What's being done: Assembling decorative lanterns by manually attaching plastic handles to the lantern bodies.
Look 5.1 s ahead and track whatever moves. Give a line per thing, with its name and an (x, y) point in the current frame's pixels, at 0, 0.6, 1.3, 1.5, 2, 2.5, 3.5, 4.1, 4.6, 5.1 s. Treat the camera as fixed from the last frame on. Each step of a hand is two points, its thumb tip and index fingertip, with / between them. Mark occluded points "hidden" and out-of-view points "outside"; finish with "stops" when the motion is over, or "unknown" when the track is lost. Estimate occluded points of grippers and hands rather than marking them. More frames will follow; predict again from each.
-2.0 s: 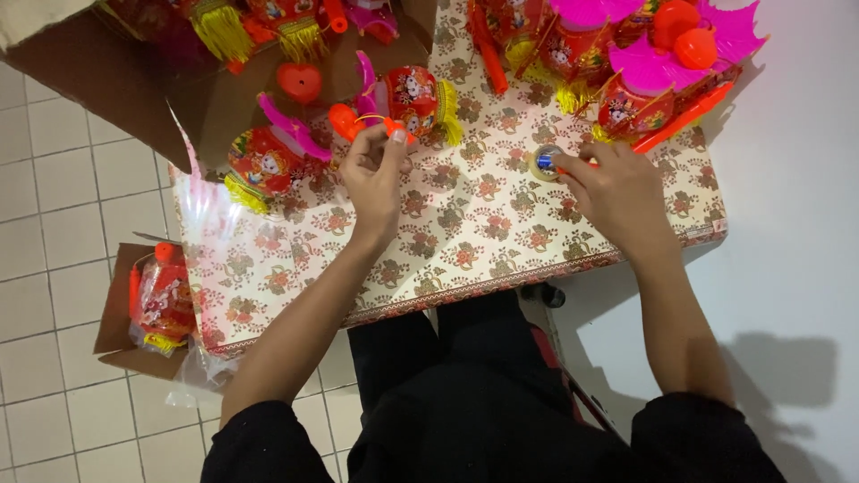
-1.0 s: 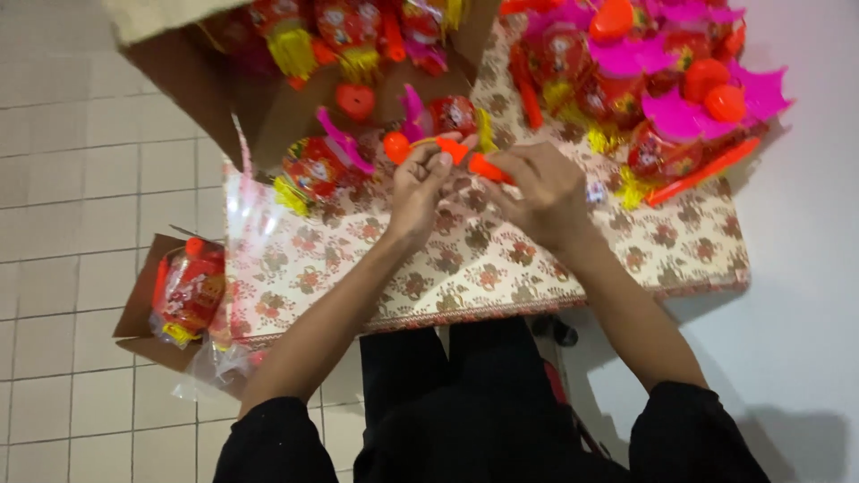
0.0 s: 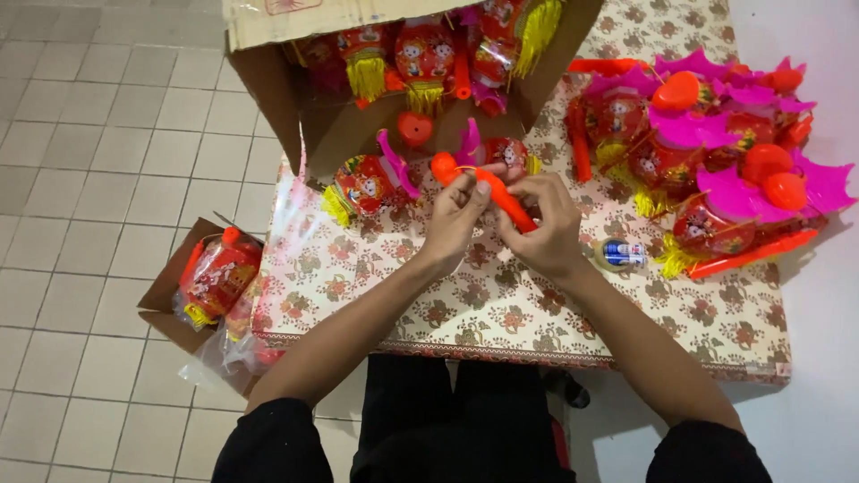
red lantern with pink canopy and yellow tassel: (503, 154) (503, 154) (503, 154) (503, 154) (503, 154) (503, 154) (503, 154) (528, 167) (577, 219) (814, 258)
orange plastic tube handle: (507, 203) (513, 201) (514, 205) (510, 203) (505, 203) (509, 204) (494, 231) (456, 181) (482, 178) (694, 201)
left hand: (490, 181)/(506, 167) (487, 177)/(506, 160) (483, 182)/(506, 163) (481, 183)/(502, 158) (483, 182)/(507, 164) (500, 191)/(493, 171) (497, 189)/(504, 174) (456, 213)/(466, 157) (484, 185)/(498, 149) (706, 231)/(715, 173)
right hand: (503, 203)/(512, 190) (503, 194)/(509, 178) (504, 200)/(514, 189) (505, 201)/(511, 194) (501, 211)/(500, 197) (491, 210)/(503, 194) (505, 220)/(506, 232) (511, 195)/(545, 147) (570, 227)/(613, 180) (840, 267)/outside

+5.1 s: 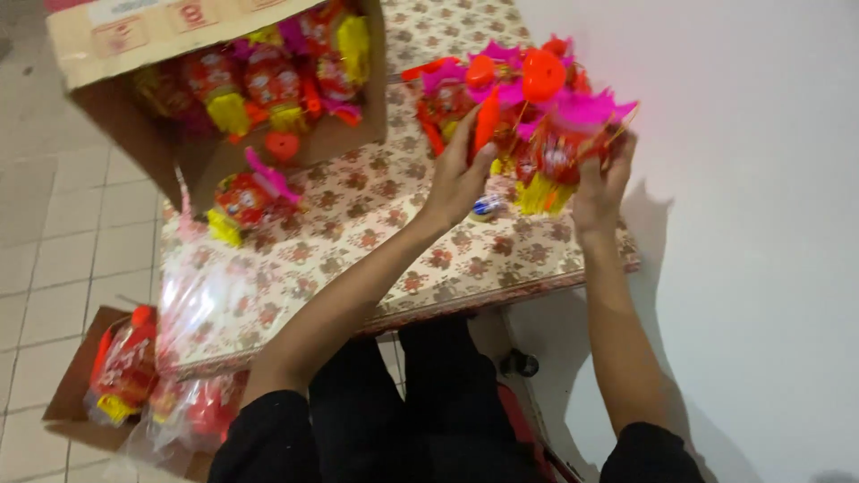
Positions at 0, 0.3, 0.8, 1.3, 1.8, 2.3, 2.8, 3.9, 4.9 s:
red lantern with pink canopy and yellow tassel: (566, 145) (621, 67) (592, 59) (570, 68) (562, 70) stops
orange plastic tube handle: (483, 130) (539, 79) (551, 93) (541, 95) (533, 90) stops
orange plastic tube handle: hidden hidden hidden hidden hidden hidden (350, 205) (385, 175) (389, 189)
left hand: (496, 148)/(487, 105) (551, 73)/(534, 56) (563, 67)/(549, 75) (528, 64)/(531, 83) (351, 165)/(344, 164) (274, 228)/(231, 180) (218, 160)/(248, 120) (255, 179)/(266, 181) (370, 196)/(359, 185)
right hand: (577, 143)/(598, 117) (628, 65)/(649, 45) (590, 58)/(613, 49) (583, 69)/(603, 44) (379, 169)/(389, 165) (330, 226)/(323, 204) (319, 199)/(339, 165) (377, 176)/(377, 183) (379, 197)/(383, 182)

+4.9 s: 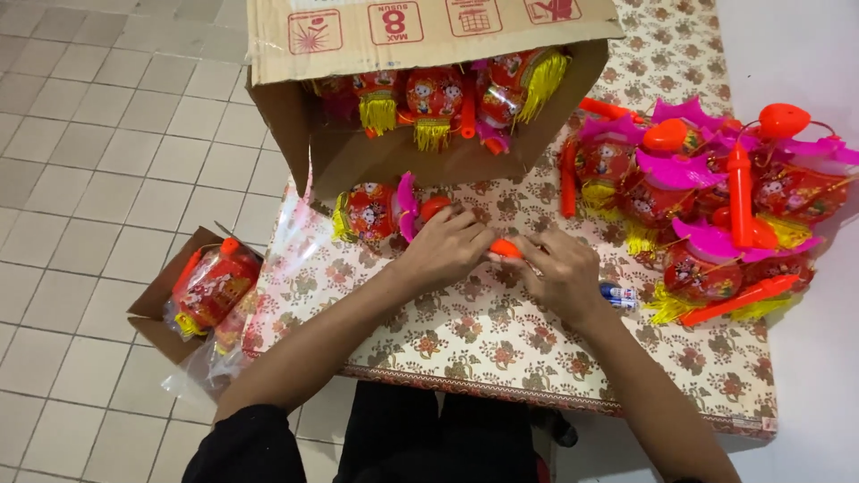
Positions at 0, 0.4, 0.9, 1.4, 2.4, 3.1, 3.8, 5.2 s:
orange plastic tube handle: (519, 254) (522, 249) (523, 250) (525, 250) (518, 250) (516, 245) (514, 254) (498, 247)
left hand: (496, 254)/(488, 237) (499, 254)/(487, 239) (496, 256)/(492, 239) (498, 255)/(496, 234) (499, 248)/(490, 232) (497, 249)/(494, 235) (500, 261)/(499, 246) (511, 261)/(516, 233)

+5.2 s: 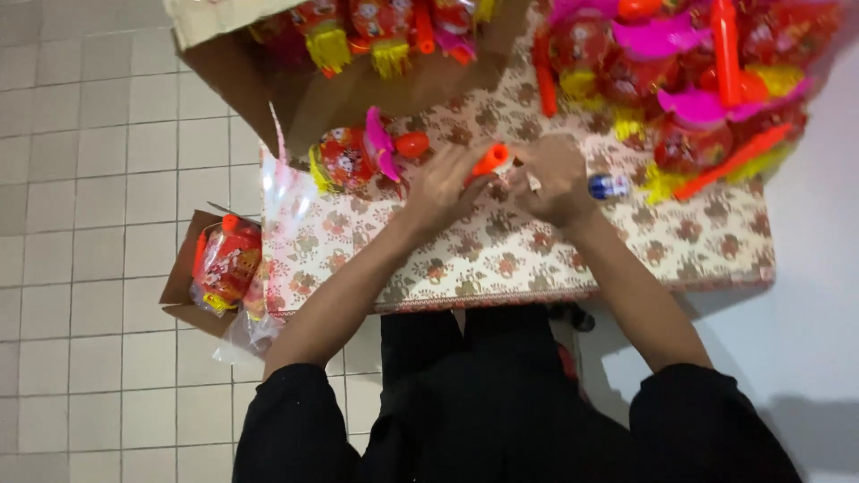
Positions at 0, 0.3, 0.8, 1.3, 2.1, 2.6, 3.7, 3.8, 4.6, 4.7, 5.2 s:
orange plastic tube handle: (483, 165) (480, 171) (515, 182) (505, 184) (505, 184) (506, 185) (506, 187) (507, 184) (554, 143) (530, 163) (526, 160)
blue and white battery: (608, 186) (608, 186) (614, 189) (572, 205) (564, 197) (565, 193) (551, 198) (543, 192) hidden hidden hidden
left hand: (499, 177)/(498, 147) (503, 182)/(499, 156) (547, 193)/(559, 172) (529, 196)/(539, 176) (527, 193)/(536, 171) (529, 193)/(538, 171) (532, 204)/(544, 184) (530, 201)/(539, 179) (463, 178)/(472, 162) (475, 179)/(477, 164) (489, 157)/(496, 142)
right hand: (508, 170)/(510, 154) (628, 171)/(620, 167) (620, 186)/(630, 177) (576, 214)/(589, 199) (562, 200)/(575, 182) (562, 196)/(576, 180) (534, 203)/(554, 203) (538, 202)/(552, 193) (542, 155)/(533, 161) (532, 161)/(514, 170) (519, 160)/(520, 160)

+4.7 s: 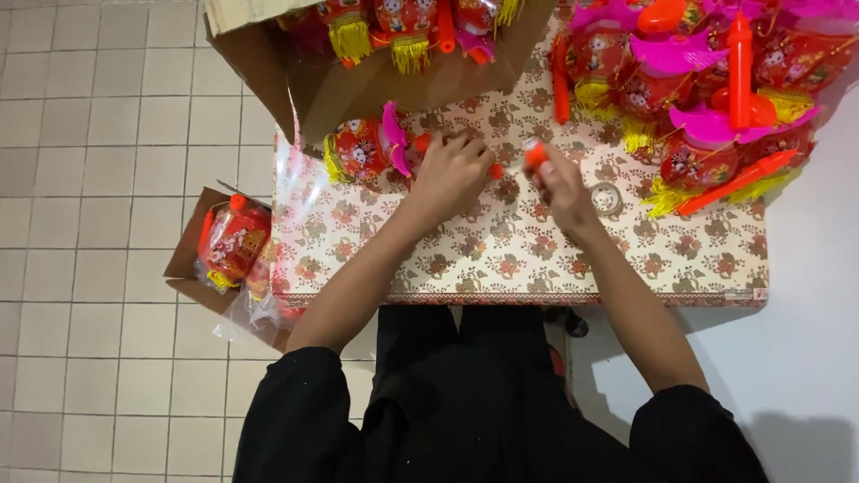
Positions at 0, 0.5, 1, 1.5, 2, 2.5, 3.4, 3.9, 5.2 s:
orange plastic tube handle: (541, 164) (538, 161) (538, 162) (535, 171) (532, 175) (531, 172) (525, 172) (528, 165) (521, 183)
left hand: (485, 176)/(489, 161) (502, 156)/(510, 141) (510, 166)/(512, 150) (510, 170)/(511, 153) (510, 176)/(515, 160) (509, 173)/(510, 161) (503, 168)/(506, 151) (498, 159)/(502, 143) (512, 182)/(512, 164)
right hand: (544, 162)/(525, 170) (530, 161)/(531, 161) (525, 168)/(541, 153) (519, 176)/(529, 165) (522, 173)/(526, 169) (514, 173)/(533, 163) (512, 184)/(529, 157) (518, 173)/(532, 151) (531, 174)/(521, 196)

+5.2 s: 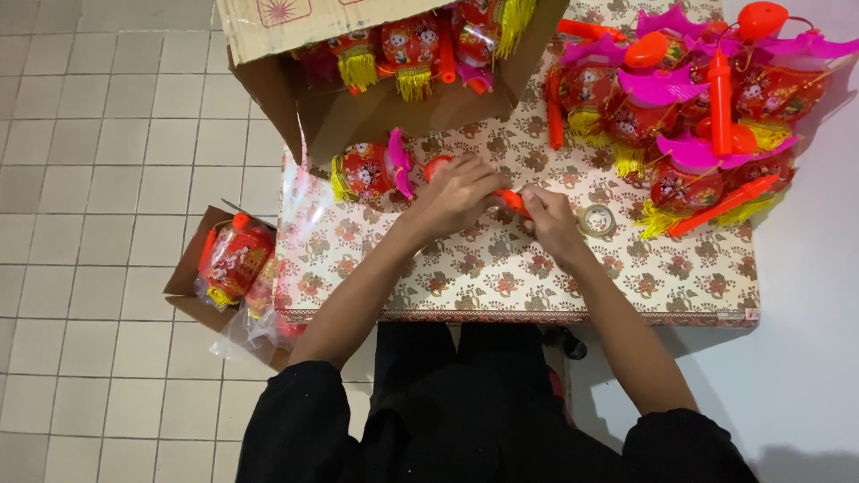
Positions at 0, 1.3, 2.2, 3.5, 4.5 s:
red lantern with pink canopy and yellow tassel: (366, 170) (443, 180) (473, 160) (395, 166) (385, 165)
orange plastic tube handle: (517, 204) (548, 173) (567, 176) (518, 177) (508, 176)
left hand: (508, 203)/(508, 186) (462, 153)/(441, 128) (459, 142)/(468, 130) (406, 148)/(411, 101) (492, 175)/(487, 167)
right hand: (526, 196)/(516, 217) (557, 166)/(544, 167) (579, 169)/(550, 172) (510, 168)/(524, 190) (496, 180)/(500, 167)

